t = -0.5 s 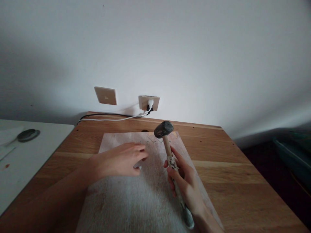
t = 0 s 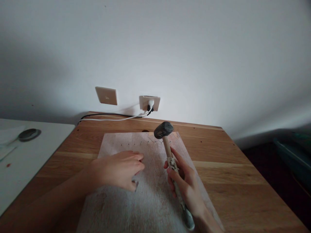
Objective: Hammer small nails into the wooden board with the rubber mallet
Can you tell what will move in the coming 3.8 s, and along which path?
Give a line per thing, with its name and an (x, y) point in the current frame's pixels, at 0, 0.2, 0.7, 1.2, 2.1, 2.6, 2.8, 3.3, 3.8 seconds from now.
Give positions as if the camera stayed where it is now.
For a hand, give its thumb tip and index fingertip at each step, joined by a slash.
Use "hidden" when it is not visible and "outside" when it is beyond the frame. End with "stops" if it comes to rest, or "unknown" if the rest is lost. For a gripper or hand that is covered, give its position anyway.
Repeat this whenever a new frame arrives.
mallet with dark head and wooden handle: (171, 162) (171, 162) (171, 162) (171, 163) (151, 169) (149, 171) (149, 171) (149, 171) (157, 165)
small metal nail: (137, 185) (143, 187) (143, 147) (134, 145) (131, 145) hidden hidden hidden (136, 143)
left hand: (133, 184)/(133, 179) (136, 185)/(145, 184) (138, 149)/(145, 148) (132, 144)/(136, 144) (130, 144)/(137, 134) (129, 144)/(136, 138) (129, 144)/(136, 136) (129, 145)/(137, 137) (131, 162)/(131, 158)
right hand: (167, 167)/(169, 148) (166, 165)/(169, 147) (167, 166)/(168, 148) (167, 166)/(169, 148) (145, 176)/(148, 154) (146, 178)/(146, 155) (145, 179)/(146, 155) (145, 179)/(146, 155) (151, 168)/(156, 151)

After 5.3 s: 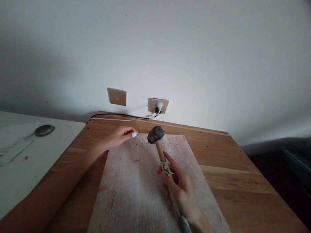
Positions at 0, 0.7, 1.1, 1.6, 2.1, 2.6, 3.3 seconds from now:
mallet with dark head and wooden handle: (165, 167) (165, 167) (165, 168) (165, 167) (163, 169) (152, 170) (152, 169)
small metal nail: (137, 134) (137, 141) (136, 141) (138, 144) (140, 143) (136, 146) (136, 144)
left hand: (138, 134)/(138, 137) (135, 140)/(137, 138) (133, 141)/(138, 140) (134, 144)/(141, 145) (135, 144)/(139, 141) (132, 144)/(138, 139) (131, 144)/(137, 140)
right hand: (160, 170)/(162, 152) (160, 171)/(162, 154) (160, 171)/(161, 154) (160, 171)/(160, 154) (157, 174)/(158, 155) (147, 176)/(149, 154) (148, 177)/(148, 154)

